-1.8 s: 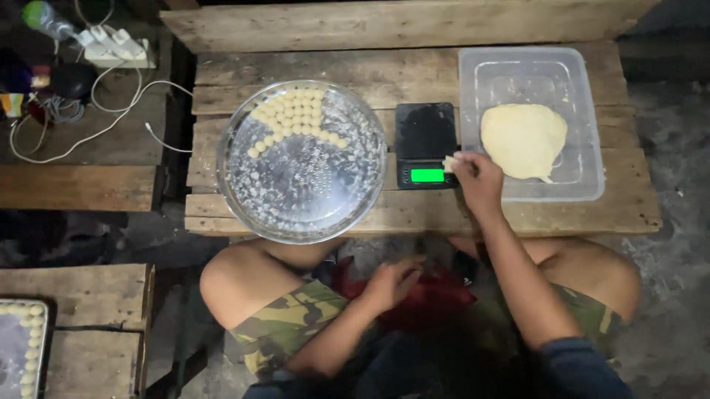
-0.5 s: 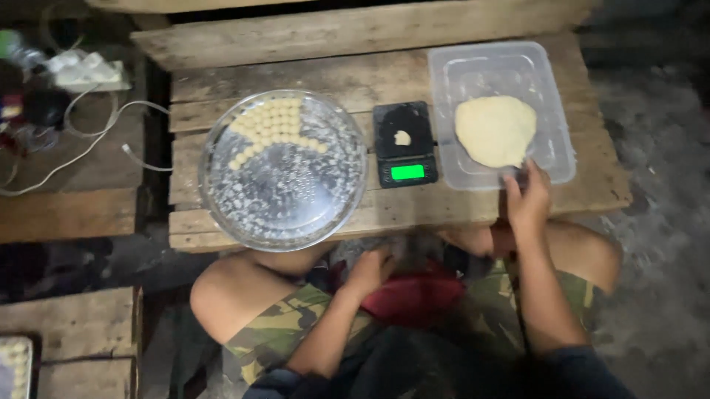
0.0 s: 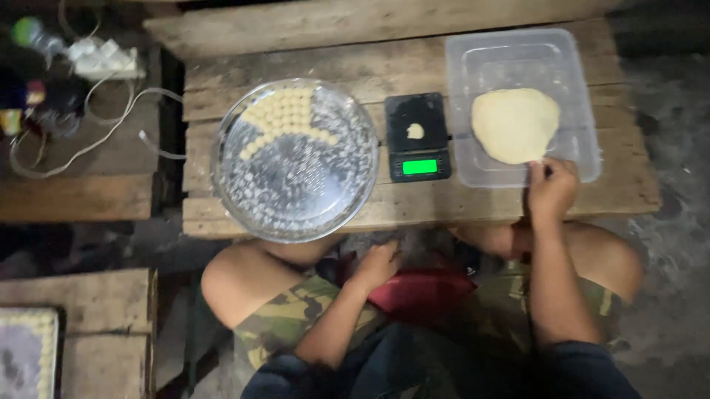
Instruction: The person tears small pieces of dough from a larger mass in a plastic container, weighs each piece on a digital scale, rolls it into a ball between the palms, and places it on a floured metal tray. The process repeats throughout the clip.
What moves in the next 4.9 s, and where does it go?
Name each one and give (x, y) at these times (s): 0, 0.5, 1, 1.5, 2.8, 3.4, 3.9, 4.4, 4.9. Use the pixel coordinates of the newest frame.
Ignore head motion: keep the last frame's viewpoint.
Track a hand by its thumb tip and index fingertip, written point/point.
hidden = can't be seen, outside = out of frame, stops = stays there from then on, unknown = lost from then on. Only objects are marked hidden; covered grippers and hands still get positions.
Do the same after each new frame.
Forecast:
small dough piece: (415, 131) (415, 131) (415, 131) (415, 131) (415, 131) (414, 126) (396, 231) hidden hidden
left hand: (401, 256)/(399, 252) (404, 258)/(401, 253) (409, 264)/(414, 250) (409, 270)/(415, 257) (408, 270)/(411, 260) (399, 268)/(401, 261) (384, 230)/(393, 217) (409, 256)/(423, 225) (383, 265)/(403, 230)
right hand: (531, 162)/(540, 160) (541, 163)/(540, 164) (356, 153)/(353, 148) (415, 127)/(418, 129) (525, 160)/(542, 151) (410, 135)/(419, 131) (393, 243)/(393, 234) (399, 334)/(406, 272) (411, 323)/(427, 241)

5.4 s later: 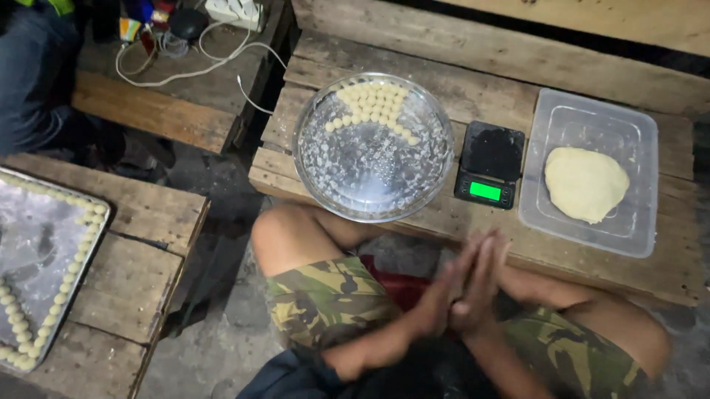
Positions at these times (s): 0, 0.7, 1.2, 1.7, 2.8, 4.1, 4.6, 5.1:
small dough piece: hidden hidden hidden hidden (396, 184) hidden (418, 149) (418, 148)
left hand: (455, 268)/(479, 239) (464, 275)/(492, 261) (451, 271)/(477, 260) (441, 307)/(444, 272) (407, 189)/(399, 178) (430, 154)/(432, 141) (413, 153)/(430, 132) (414, 155)/(429, 148)
right hand: (470, 305)/(503, 241) (460, 330)/(491, 269) (449, 288)/(478, 252) (452, 281)/(486, 248) (463, 246)/(476, 217) (462, 247)/(469, 224) (467, 244)/(480, 222) (477, 244)/(481, 222)

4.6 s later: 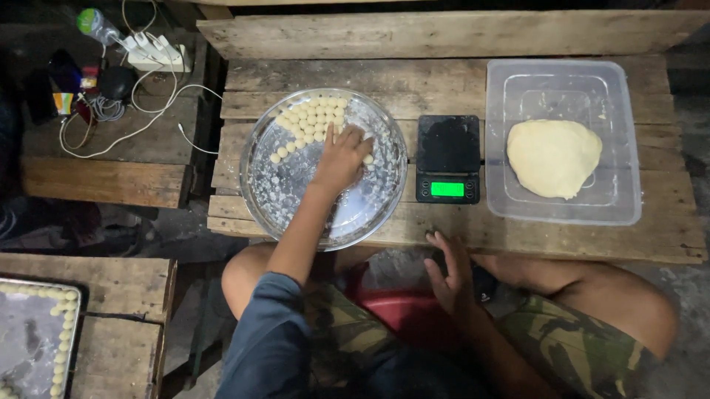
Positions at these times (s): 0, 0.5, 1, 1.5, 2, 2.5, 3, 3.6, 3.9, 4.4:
small dough piece: hidden hidden hidden hidden hidden hidden hidden (568, 204) (616, 205) (443, 284)
left hand: (360, 167)/(372, 142) (361, 170)/(376, 160) (339, 175)/(346, 169) (383, 186)/(360, 161) (427, 241)/(424, 227) (521, 219)/(552, 189) (539, 220)/(570, 179) (546, 231)/(572, 185) (549, 237)/(574, 186) (453, 296)/(454, 282)
right hand: (427, 259)/(435, 233) (432, 261)/(437, 232) (463, 250)/(464, 233) (632, 266)/(681, 267) (556, 217)/(603, 195) (554, 186)/(572, 193) (568, 185)/(573, 190) (572, 197)/(572, 197) (617, 208)/(617, 203) (442, 290)/(446, 280)

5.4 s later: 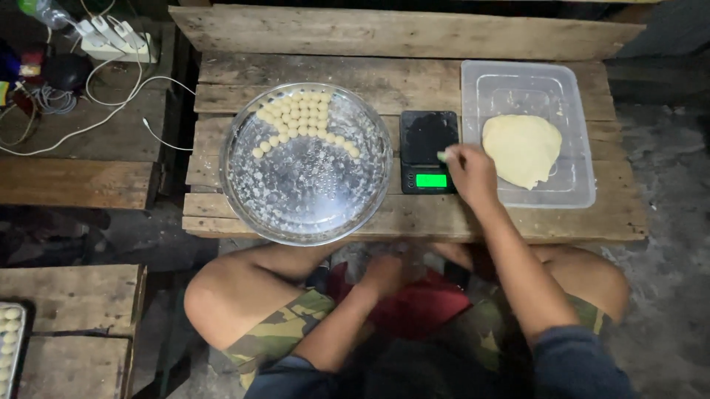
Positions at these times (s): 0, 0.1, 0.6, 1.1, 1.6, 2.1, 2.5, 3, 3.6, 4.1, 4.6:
small dough piece: (443, 156) (442, 134) (427, 142) stops
right hand: (448, 154)/(448, 152) (444, 144)/(444, 139) (513, 175)/(523, 163) (538, 173)/(548, 175) (544, 174)/(544, 178) (545, 178)/(542, 178) (440, 138)/(442, 139) (486, 153)/(488, 156) (544, 170)/(548, 172) (549, 171)/(549, 175) (471, 146)/(465, 148)

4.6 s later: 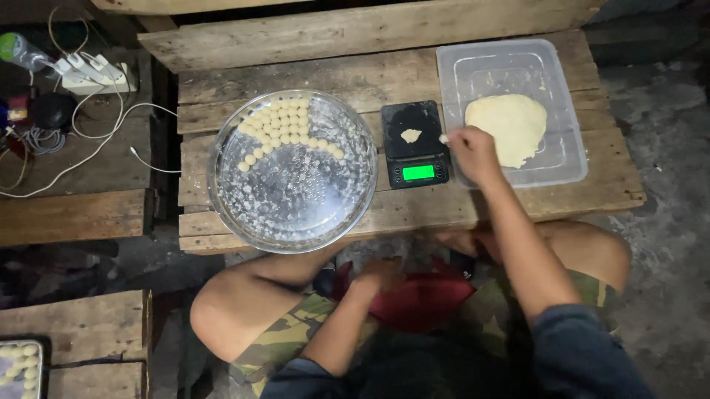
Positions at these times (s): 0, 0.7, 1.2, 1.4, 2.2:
right hand: (453, 134)/(448, 137) (504, 129)/(505, 127) (528, 151)/(537, 146) (530, 151)/(536, 148) (509, 149)/(518, 142)

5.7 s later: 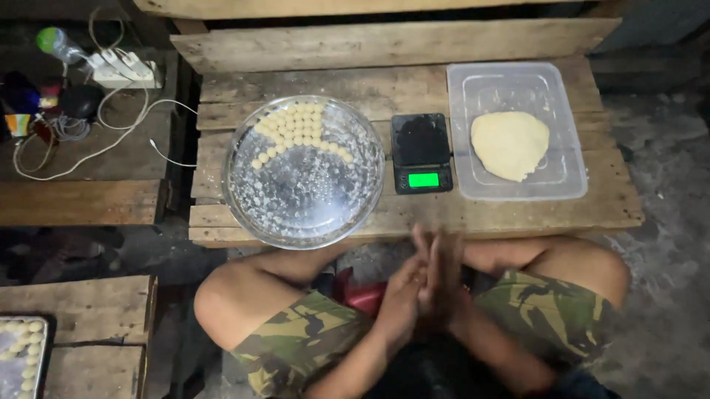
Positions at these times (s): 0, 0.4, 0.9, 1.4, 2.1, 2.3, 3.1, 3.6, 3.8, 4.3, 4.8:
small dough piece: hidden (377, 275) (255, 204) hidden hidden hidden hidden (250, 163) (248, 171) stops
left hand: (427, 273)/(436, 260) (370, 260)/(376, 263) (246, 206)/(259, 204) (255, 184)/(245, 184) (249, 174)/(244, 166) (253, 173)/(245, 163) (260, 167)/(247, 159) (260, 168)/(238, 156) (258, 183)/(237, 169) (258, 168)/(248, 166) (354, 167)/(332, 164)
right hand: (419, 286)/(431, 244) (405, 303)/(407, 250) (430, 264)/(426, 236) (430, 248)/(424, 233) (428, 241)/(422, 229) (434, 241)/(426, 225) (429, 240)/(423, 225) (428, 238)/(424, 225) (426, 240)/(422, 225) (419, 246)/(415, 231) (417, 248)/(413, 235)

